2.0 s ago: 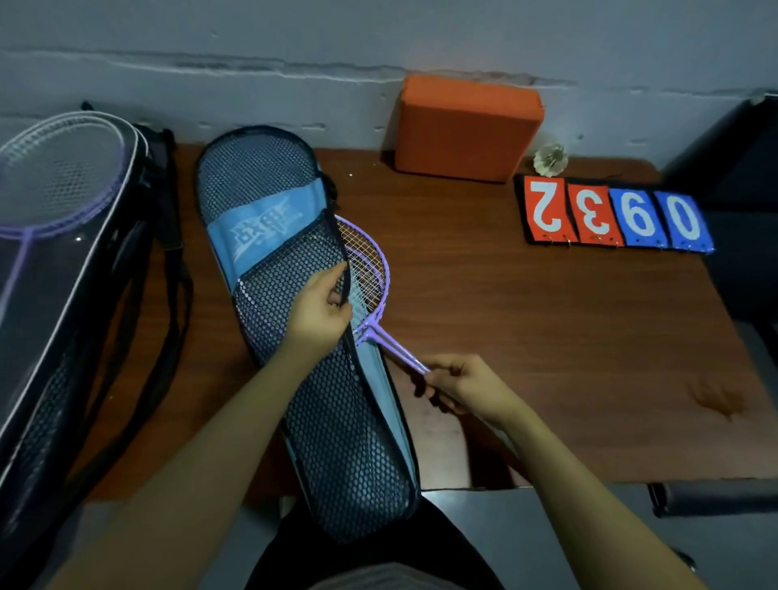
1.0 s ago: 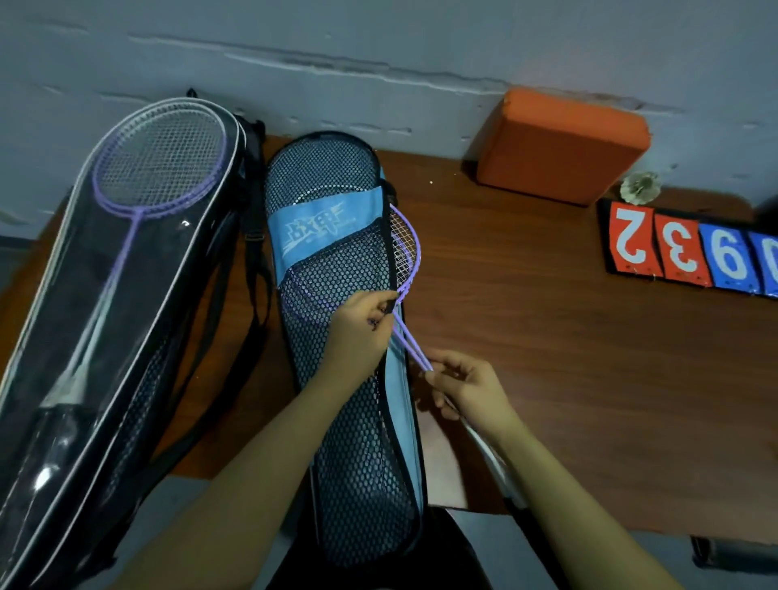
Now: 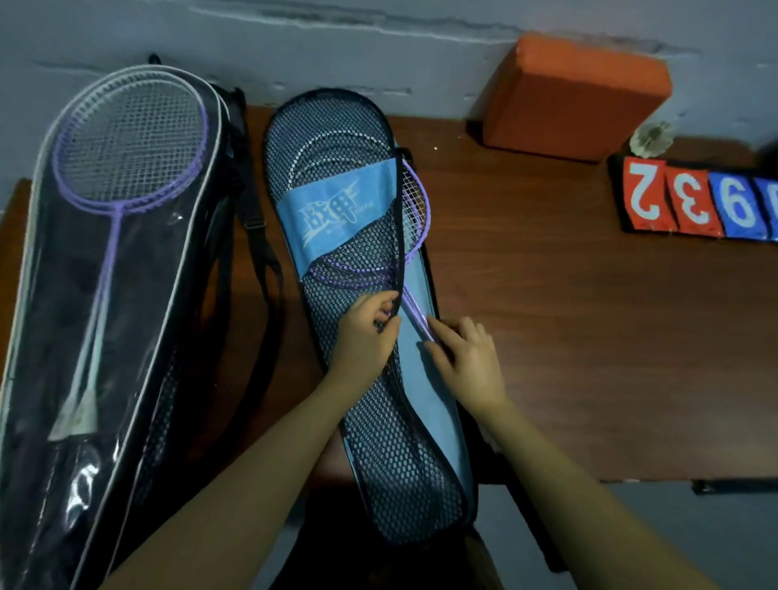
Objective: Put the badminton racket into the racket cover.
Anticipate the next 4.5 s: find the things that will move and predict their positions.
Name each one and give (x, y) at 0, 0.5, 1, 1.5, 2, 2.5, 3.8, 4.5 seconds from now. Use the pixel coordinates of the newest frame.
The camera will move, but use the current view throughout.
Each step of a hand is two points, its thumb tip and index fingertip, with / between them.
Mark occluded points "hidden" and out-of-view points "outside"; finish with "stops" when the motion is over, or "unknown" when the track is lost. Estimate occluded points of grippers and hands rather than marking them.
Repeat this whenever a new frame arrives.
blue and black mesh racket cover: (371, 304) (380, 330) (413, 368) (423, 410) (406, 428) (416, 472) (422, 462) (469, 429)
pair of purple badminton rackets: (421, 321) (434, 339) (471, 387) (448, 381) (448, 414) (420, 435) (422, 430) (456, 411)
left hand: (396, 315)/(395, 289) (474, 455)/(454, 407) (469, 524)/(467, 481) (467, 566)/(480, 528) (466, 579)/(468, 543) outside/(468, 578) outside/(483, 572) (527, 554)/(512, 499)
right hand: (429, 341)/(430, 324) (511, 471)/(503, 432) outside/(565, 519) outside/(519, 521) outside/(523, 541) outside/(499, 552) (512, 569)/(502, 545) (565, 527)/(559, 507)

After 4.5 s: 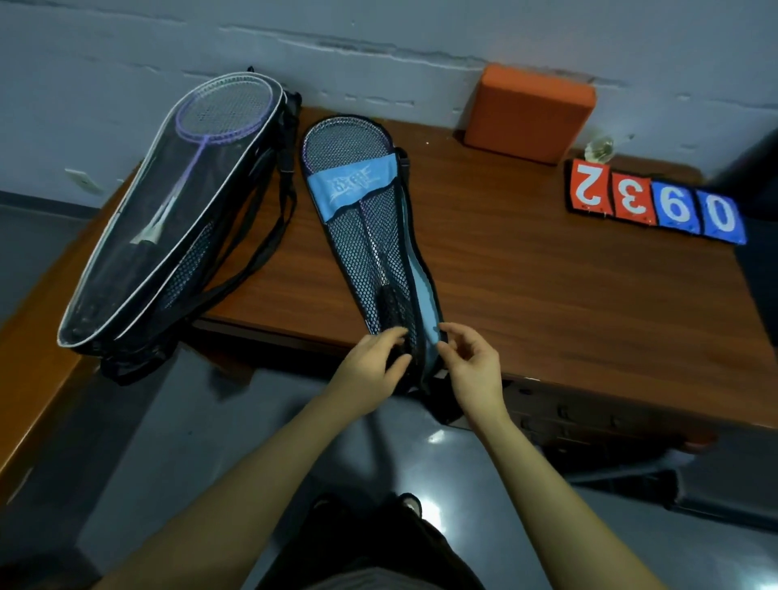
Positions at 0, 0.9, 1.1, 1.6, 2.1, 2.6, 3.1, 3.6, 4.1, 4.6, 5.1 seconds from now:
blue and black mesh racket cover: (377, 249) (377, 228) (373, 227) (373, 209) (379, 202) (382, 198) (377, 190) (375, 193) (383, 210) (384, 212) (392, 227)
pair of purple badminton rackets: (368, 231) (376, 228) (374, 228) (370, 211) (365, 200) (366, 200) (362, 191) (362, 198) (378, 219) (380, 219) (389, 241)
left hand: (408, 354)/(406, 321) (387, 186)/(383, 181) (388, 184)/(382, 188) (398, 157)/(388, 146) (375, 142)/(370, 125) (377, 153)/(376, 129) (365, 137)/(371, 114) (372, 116)/(383, 115) (390, 128)/(393, 135) (396, 155)/(401, 163) (403, 163)/(408, 164)
right hand: (440, 342)/(437, 326) (408, 195)/(420, 195) (405, 199)/(412, 200) (395, 184)/(395, 184) (423, 178)/(421, 172) (389, 127)/(395, 120) (392, 113)/(390, 117) (395, 123)/(388, 119) (413, 160)/(411, 168) (419, 166)/(413, 161) (443, 202)/(436, 199)

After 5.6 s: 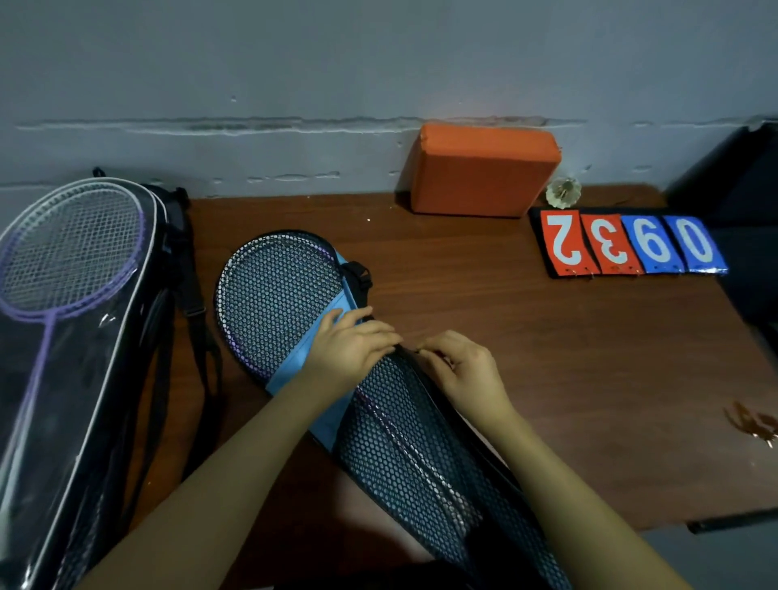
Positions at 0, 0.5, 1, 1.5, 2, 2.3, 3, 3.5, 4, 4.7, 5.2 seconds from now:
blue and black mesh racket cover: (374, 404) (387, 391) (396, 401) (408, 403) (424, 410) (417, 390) (405, 375) (392, 371) (383, 368) (343, 402) (238, 531)
pair of purple badminton rackets: (374, 414) (383, 400) (393, 401) (393, 400) (411, 411) (407, 389) (399, 375) (388, 367) (380, 359) (334, 387) (220, 494)
left hand: (393, 346)/(397, 344) (386, 313)/(390, 305) (459, 401)/(451, 393) (463, 378)/(454, 368) (552, 444)/(532, 439) (535, 398)/(528, 395) (471, 431)/(436, 397) (440, 451)/(412, 402) (386, 409)/(356, 375) (322, 420)/(307, 383) (171, 517)/(154, 470)
right hand: (424, 352)/(415, 351) (487, 387)/(477, 384) (482, 400)/(473, 401) (563, 447)/(551, 450) (573, 453)/(562, 457) (629, 486)/(618, 485) (548, 430)/(538, 394) (510, 451)/(494, 423) (446, 392)/(441, 352) (383, 406)/(378, 377) (288, 487)/(282, 454)

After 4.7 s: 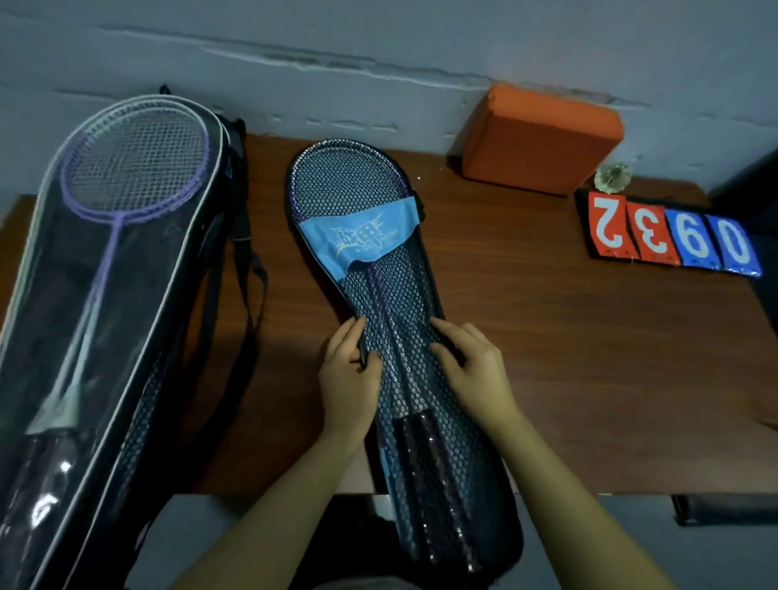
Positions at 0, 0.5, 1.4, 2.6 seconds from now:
blue and black mesh racket cover: (395, 335) (317, 413) (2, 336) (89, 326)
pair of purple badminton rackets: (388, 319) (306, 376) outside (76, 303)
left hand: (373, 348)/(361, 313) (262, 388)/(256, 340) outside (47, 345)/(66, 312)
right hand: (433, 342)/(431, 315) (364, 382)/(361, 352) (40, 318)/(51, 280) (136, 331)/(162, 308)

